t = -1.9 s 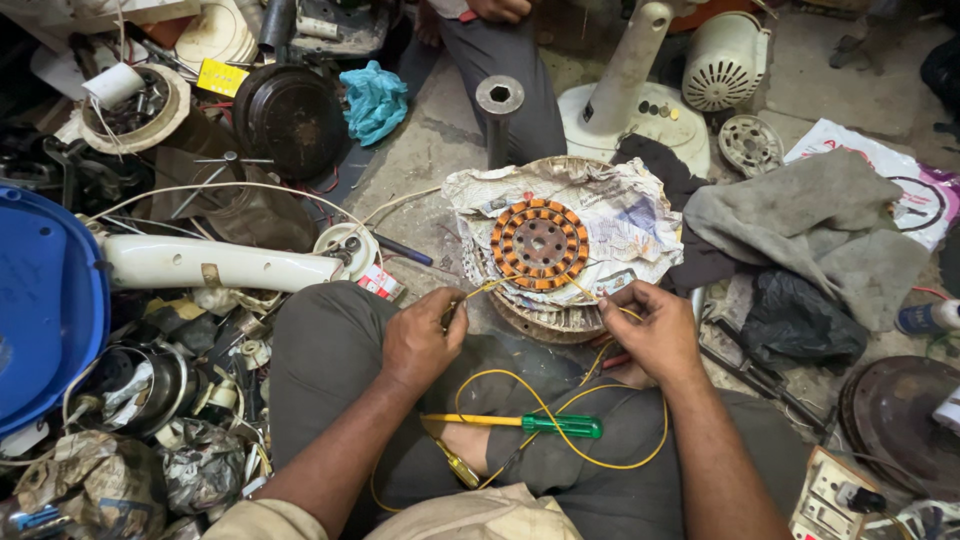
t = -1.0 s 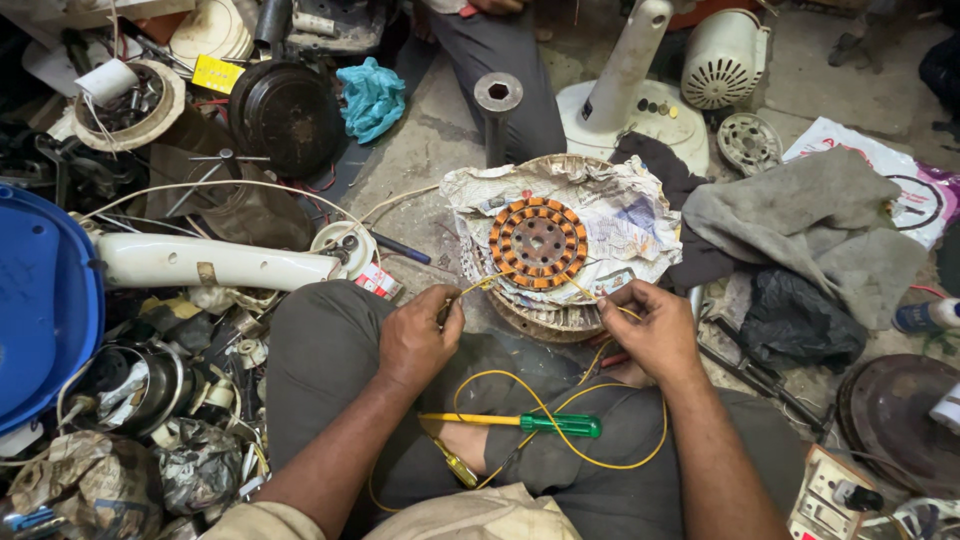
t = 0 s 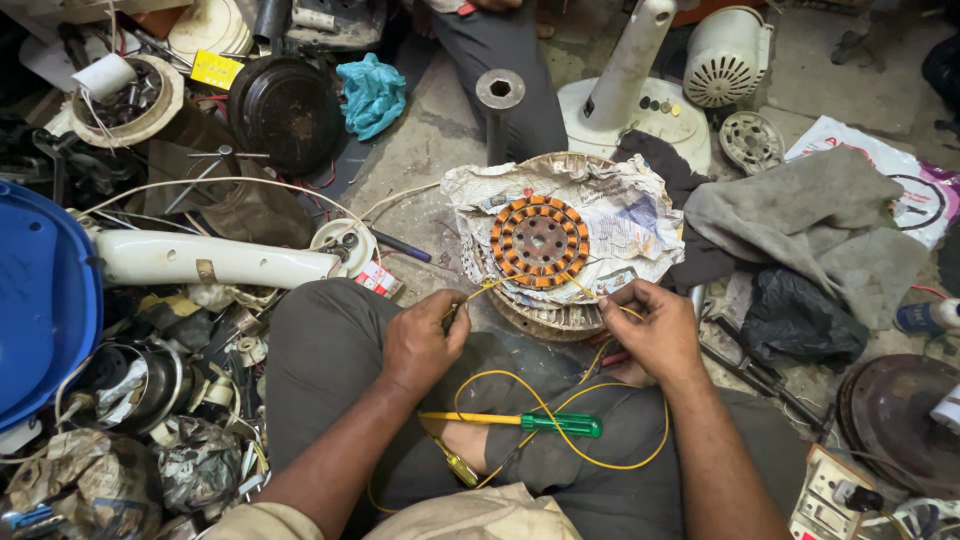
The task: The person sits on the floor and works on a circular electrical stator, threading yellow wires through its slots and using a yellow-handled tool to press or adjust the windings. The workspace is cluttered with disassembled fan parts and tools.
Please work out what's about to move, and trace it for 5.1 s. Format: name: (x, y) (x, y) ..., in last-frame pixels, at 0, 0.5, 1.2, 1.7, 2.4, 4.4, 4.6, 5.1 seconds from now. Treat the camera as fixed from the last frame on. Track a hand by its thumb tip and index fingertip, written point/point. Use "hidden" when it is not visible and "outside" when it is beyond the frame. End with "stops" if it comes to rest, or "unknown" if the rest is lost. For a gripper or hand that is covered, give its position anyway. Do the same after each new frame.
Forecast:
yellow test wires: (552, 414) (551, 414) (548, 414) (548, 414) (547, 414) (369, 327) (391, 349) (414, 342)
left hand: (464, 309)/(460, 299) (464, 308)/(461, 299) (466, 309)/(462, 298) (465, 309)/(462, 298) (465, 308)/(461, 298) (372, 237)/(382, 237) (374, 262)/(378, 262) (396, 260)/(398, 263)

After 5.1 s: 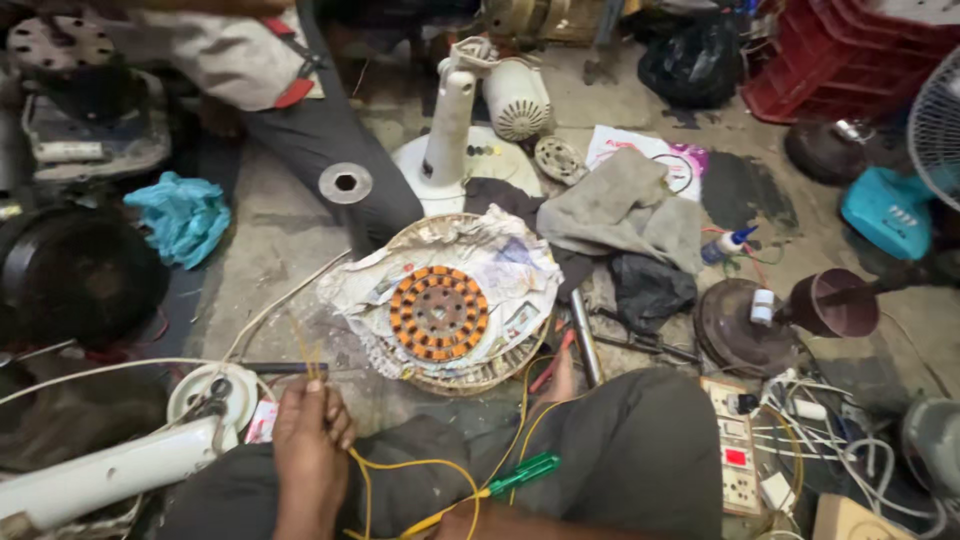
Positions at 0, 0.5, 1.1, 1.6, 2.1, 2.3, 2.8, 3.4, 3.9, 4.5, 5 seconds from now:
yellow test wires: (375, 463) (383, 468) (384, 469) (387, 465) (402, 450) (411, 440) (419, 411) (423, 401) (420, 400) (428, 393) (426, 391)
left hand: (317, 384)/(321, 387) (322, 382)/(326, 383) (325, 380)/(337, 372) (326, 378)/(344, 380) (335, 377)/(355, 376) (343, 362)/(362, 352) (349, 338)/(372, 318) (364, 337)/(385, 326) stops
right hand: outside outside (623, 354)/(629, 351) (530, 323)/(535, 317) (544, 293)/(547, 286) (627, 253)/(629, 246) (496, 276)/(505, 271) (487, 278)/(494, 277) (585, 251)/(600, 239) (490, 271)/(497, 276) (483, 273)/(489, 274)

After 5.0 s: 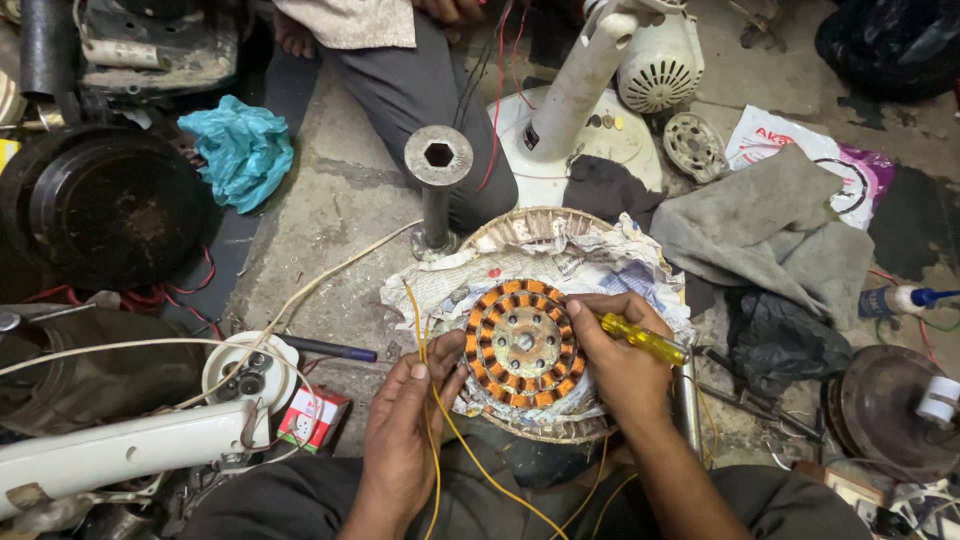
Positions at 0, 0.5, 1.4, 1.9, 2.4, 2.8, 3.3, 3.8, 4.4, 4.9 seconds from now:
yellow test wires: (477, 463) (481, 466) (479, 461) (493, 473) outside outside outside outside outside (631, 536)
small yellow-handled tester screwdriver: (636, 336) (632, 339) (634, 335) (642, 334) (532, 518) (792, 329) (710, 343) (658, 354) (623, 354) (617, 363)
left hand: (417, 367)/(438, 367) (420, 366)/(440, 372) (422, 365)/(445, 355) (420, 362)/(441, 352) (459, 505)/(475, 481) (498, 503)/(491, 485) (523, 476)/(513, 462) (535, 474)/(529, 456) (528, 466)/(520, 448) (529, 465)/(520, 452)
right hand: (576, 310)/(583, 311) (572, 306)/(580, 305) (575, 308)/(582, 305) (582, 306)/(588, 307) (477, 521)/(471, 520) (737, 324)/(735, 316) (669, 345)/(669, 335) (651, 361)/(654, 335) (636, 364)/(636, 327) (641, 367)/(637, 332)

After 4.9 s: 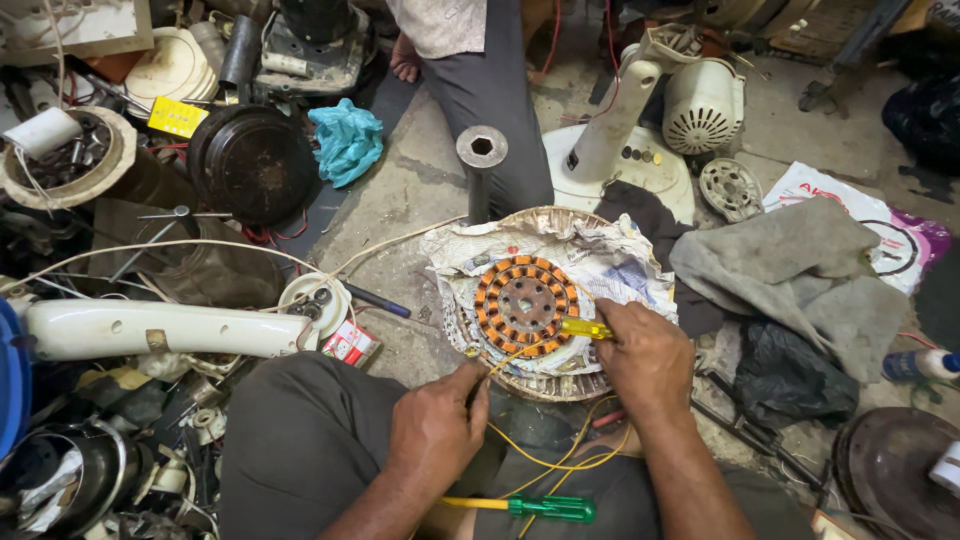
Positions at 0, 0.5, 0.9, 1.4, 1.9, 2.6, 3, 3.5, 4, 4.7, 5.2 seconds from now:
yellow test wires: (558, 465) (557, 466) (551, 466) (552, 467) (552, 467) (555, 467) (555, 468) (579, 502) (572, 476) (561, 473) (554, 475)
small yellow-handled tester screwdriver: (579, 327) (581, 326) (582, 325) (585, 325) (588, 326) (588, 324) (609, 317) (658, 431) (711, 428) (722, 415) (723, 413)
left hand: (485, 387)/(480, 376) (482, 385)/(481, 368) (452, 394)/(451, 373) (453, 400)/(450, 381) (445, 397)/(443, 377) (448, 396)/(445, 379) (435, 390)/(432, 377) (591, 431)/(584, 431) (511, 379)/(502, 334) (531, 323)/(535, 310) (487, 314)/(495, 296)
right hand: (601, 336)/(598, 302) (599, 339)/(598, 305) (600, 340)/(600, 304) (600, 337)/(601, 303) (600, 335)/(603, 303) (600, 336)/(604, 305) (607, 320)/(614, 295) (614, 414)/(594, 406) (671, 412)/(653, 403) (679, 395)/(669, 389) (679, 397)/(667, 390)

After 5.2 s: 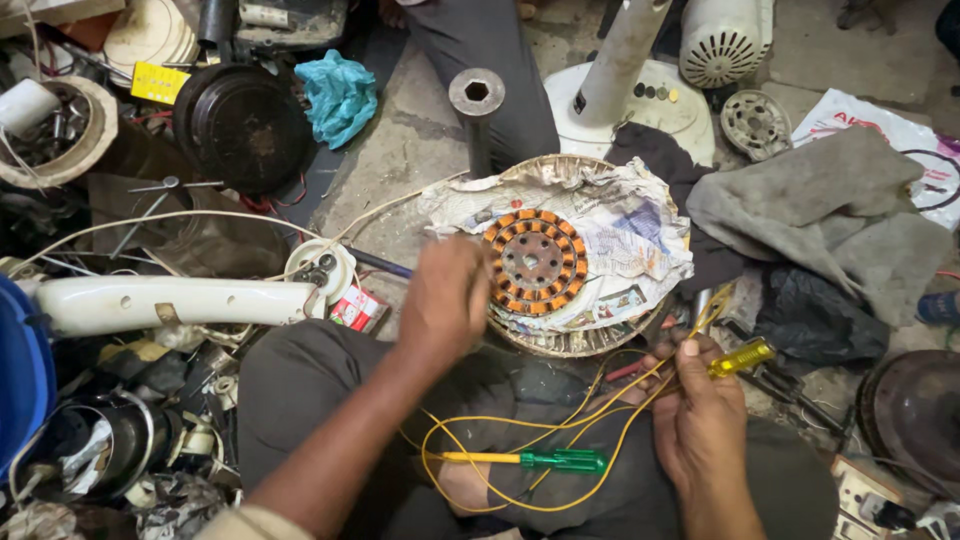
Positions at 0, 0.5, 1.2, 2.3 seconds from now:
yellow test wires: (562, 426) (562, 424) (564, 403) (558, 457)
small yellow-handled tester screwdriver: (737, 360) (732, 359) (682, 259) (615, 364)
left hand: (487, 269)/(494, 250) (521, 324)/(521, 304) (489, 319)/(468, 263) (559, 404)/(560, 388)
right hand: (690, 346)/(678, 339) (687, 345)/(677, 337) (640, 262)/(628, 247) (576, 366)/(571, 340)

